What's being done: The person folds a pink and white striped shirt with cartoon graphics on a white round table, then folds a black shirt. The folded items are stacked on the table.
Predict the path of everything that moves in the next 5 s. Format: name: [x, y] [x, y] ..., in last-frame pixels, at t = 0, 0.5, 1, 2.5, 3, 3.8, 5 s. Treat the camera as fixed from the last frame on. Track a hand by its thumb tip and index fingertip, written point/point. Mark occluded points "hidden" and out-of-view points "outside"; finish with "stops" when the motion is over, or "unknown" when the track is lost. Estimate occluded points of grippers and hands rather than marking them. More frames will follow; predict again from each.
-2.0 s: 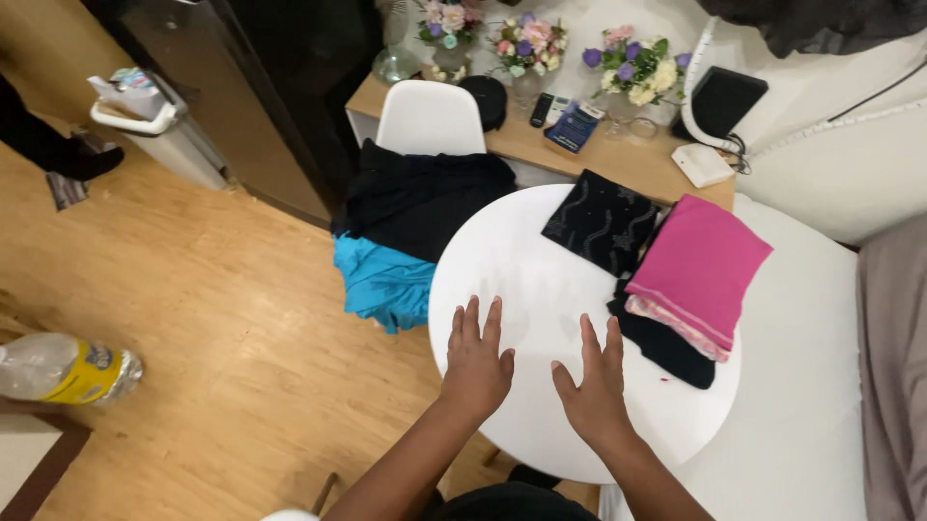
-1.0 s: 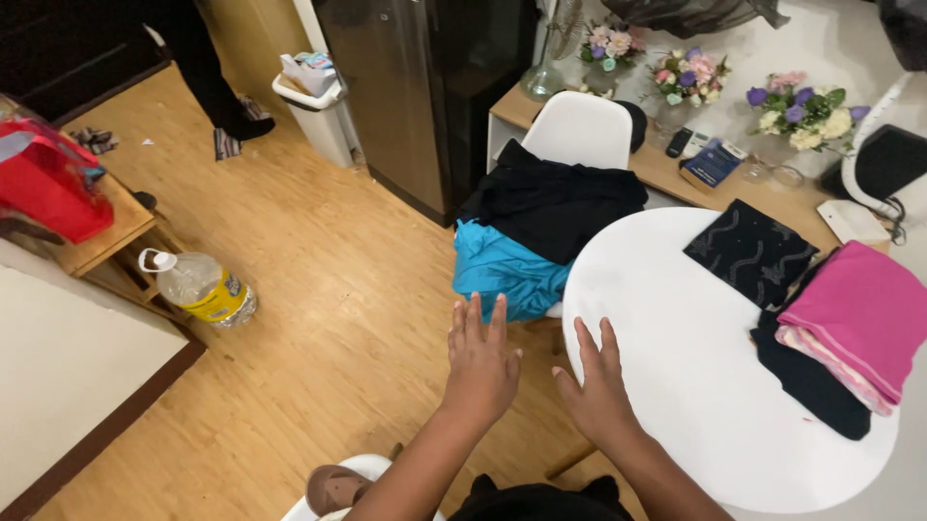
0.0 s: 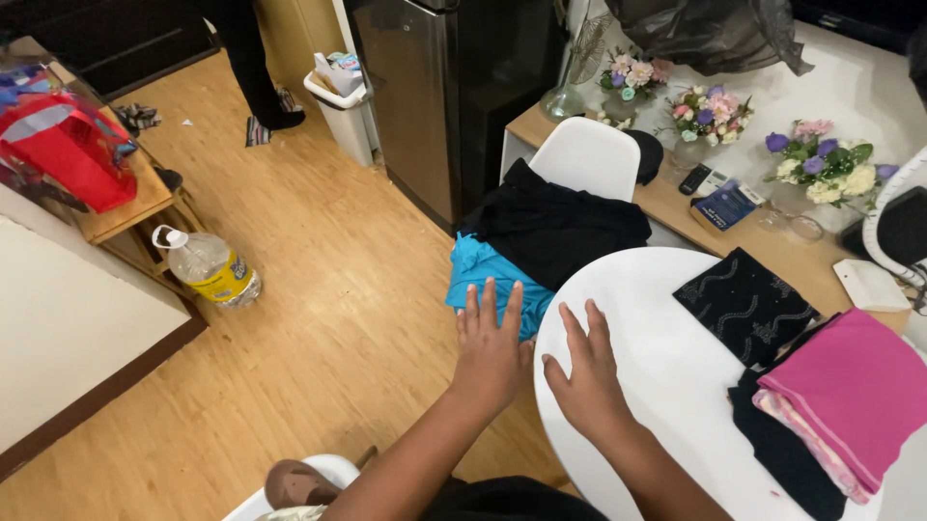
plain black shirt: [550, 232] [550, 232] [550, 232] [550, 232] [550, 232] [558, 169] [491, 119]
left hand: [527, 347]/[516, 284] [536, 329]/[533, 269] [473, 274]/[475, 221] [497, 194]/[504, 167] [521, 186]/[531, 162] [530, 185]/[539, 157] [496, 113]/[504, 102]
right hand: [547, 359]/[564, 306] [549, 347]/[571, 301] [485, 295]/[508, 257] [539, 236]/[555, 220] [549, 229]/[563, 221] [542, 170]/[534, 170] [499, 107]/[503, 104]

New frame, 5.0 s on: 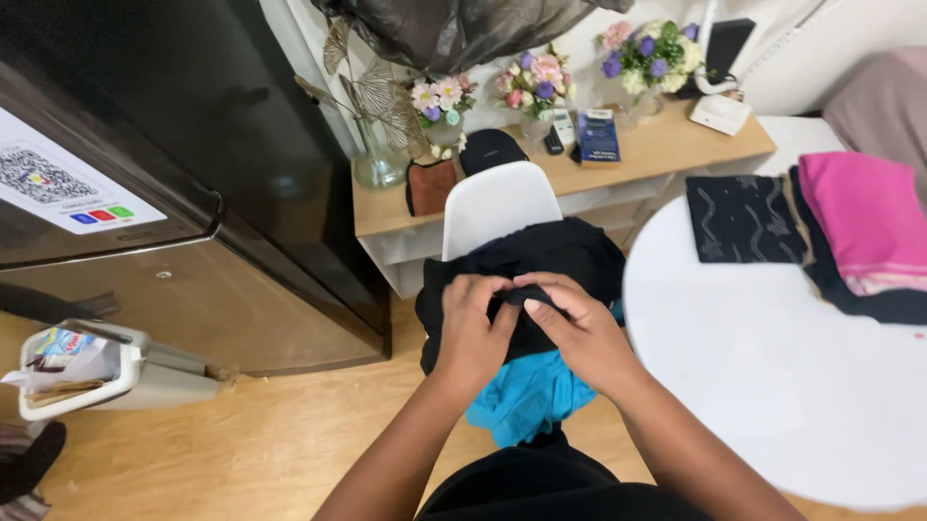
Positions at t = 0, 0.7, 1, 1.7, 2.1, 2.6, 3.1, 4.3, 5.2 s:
plain black shirt: [521, 321] [610, 447] outside outside outside outside [887, 503] [864, 503] outside
left hand: [510, 305]/[507, 286] [644, 380]/[648, 369] [750, 483]/[752, 459] [693, 416]/[706, 411] [765, 422]/[784, 417] [882, 443]/[914, 439] outside [884, 417]/[887, 380] [731, 403]/[753, 373]
right hand: [531, 305]/[520, 293] [628, 407]/[661, 377] [804, 483]/[810, 473] outside outside outside outside outside outside

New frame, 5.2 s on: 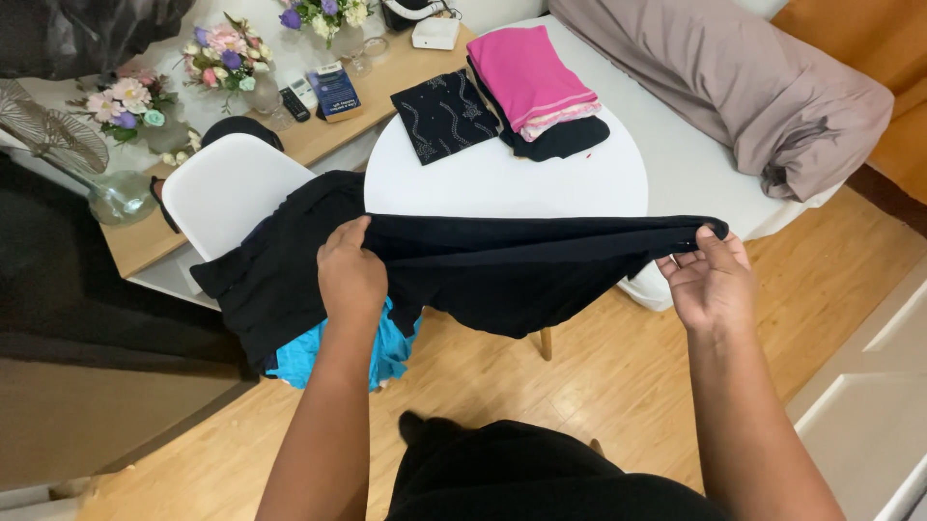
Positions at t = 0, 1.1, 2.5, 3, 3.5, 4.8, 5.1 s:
plain black shirt: [521, 268] [519, 105] [520, 208] [524, 211] [523, 206] [518, 214] [518, 218]
left hand: [359, 251]/[365, 219] [328, 60]/[331, 27] [425, 287]/[423, 282] [431, 252]/[427, 251] [470, 239]/[468, 226] [449, 241]/[445, 242] [459, 258]/[446, 252]
right hand: [704, 230]/[710, 227] [828, 42]/[836, 55] [676, 223]/[681, 213] [658, 203]/[657, 199] [595, 232]/[581, 219] [594, 222]/[586, 205] [598, 227]/[588, 205]

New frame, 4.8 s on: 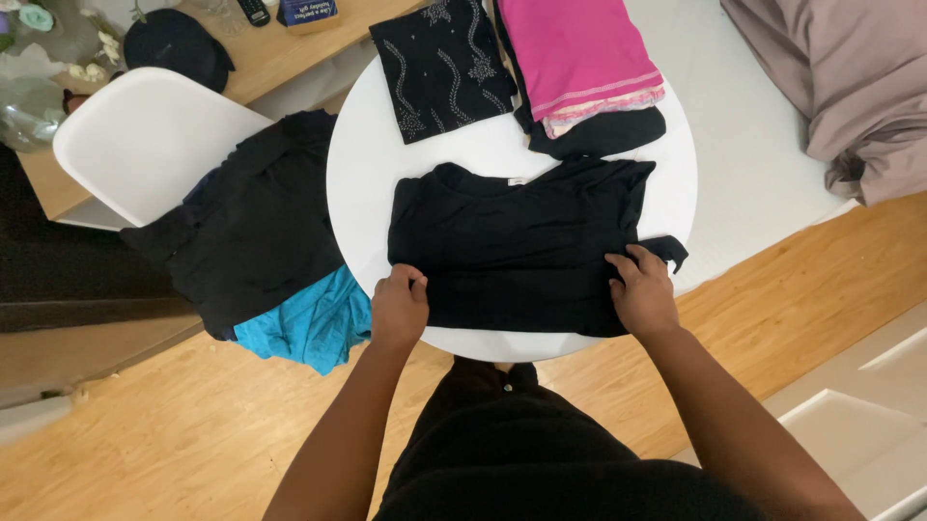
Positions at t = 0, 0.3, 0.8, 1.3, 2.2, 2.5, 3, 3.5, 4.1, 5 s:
left hand: [423, 279]/[417, 278] [432, 298]/[418, 285] [415, 291]/[410, 282] [400, 293]/[397, 283] [378, 255]/[355, 239] [397, 200]/[376, 184] [347, 200]/[343, 194] [380, 187]/[373, 191] [418, 190]/[412, 160] [374, 274]/[374, 261]
right hand: [615, 283]/[611, 257] [618, 292]/[614, 259] [558, 307]/[538, 278] [633, 293]/[626, 284] [584, 265]/[595, 231] [576, 219]/[590, 178] [574, 225]/[604, 183] [576, 229]/[607, 184] [615, 193]/[635, 154] [680, 301]/[668, 276]

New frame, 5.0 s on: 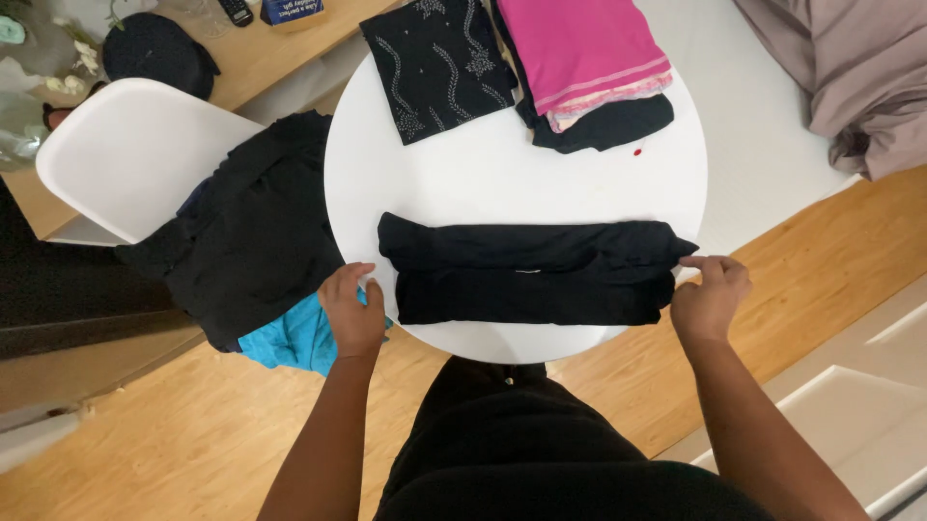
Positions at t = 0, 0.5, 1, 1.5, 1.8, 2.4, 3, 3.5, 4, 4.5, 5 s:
plain black shirt: [533, 274] [528, 278] [532, 283] [522, 282] [535, 285] [464, 274] [511, 264] [503, 263] [502, 268] [508, 269] [618, 319]
left hand: [377, 284]/[376, 271] [431, 291]/[432, 263] [428, 303]/[427, 296] [429, 291]/[403, 258] [433, 293]/[401, 278] [341, 276]/[319, 262] [516, 280]/[486, 209] [459, 280]/[453, 255] [482, 307]/[472, 258] [472, 284]/[450, 278] [638, 333]/[671, 275]
right hand: [695, 295]/[681, 269] [620, 291]/[618, 260] [656, 301]/[643, 297] [588, 301]/[612, 264] [588, 301]/[612, 260] [565, 301]/[556, 279] [591, 256]/[569, 252] [557, 290]/[550, 275] [523, 310]/[515, 266] [539, 307]/[541, 257] [653, 265]/[608, 255]

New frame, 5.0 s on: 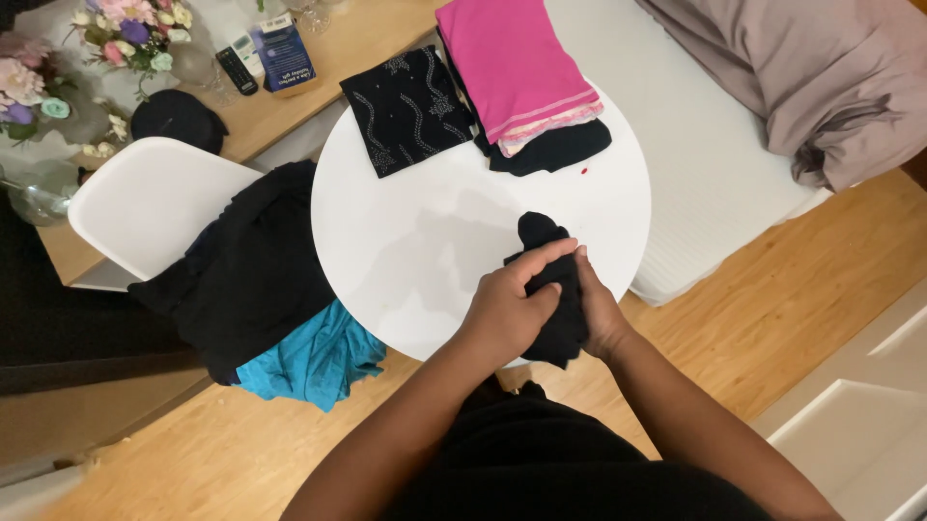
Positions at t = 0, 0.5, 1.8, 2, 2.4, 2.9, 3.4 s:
plain black shirt: [555, 292] [590, 340] [373, 301] [348, 298] [333, 298] [317, 285] [345, 232]
left hand: [554, 289]/[574, 238] [598, 343]/[615, 287] [310, 312]/[315, 272] [283, 306]/[293, 267] [272, 305]/[283, 267] [255, 295]/[262, 259] [291, 239]/[292, 208]
right hand: [585, 248]/[555, 248] [577, 313]/[551, 310] [434, 277]/[419, 273] [409, 278]/[402, 274] [385, 279]/[386, 274] [364, 258]/[366, 257] [386, 202]/[389, 205]

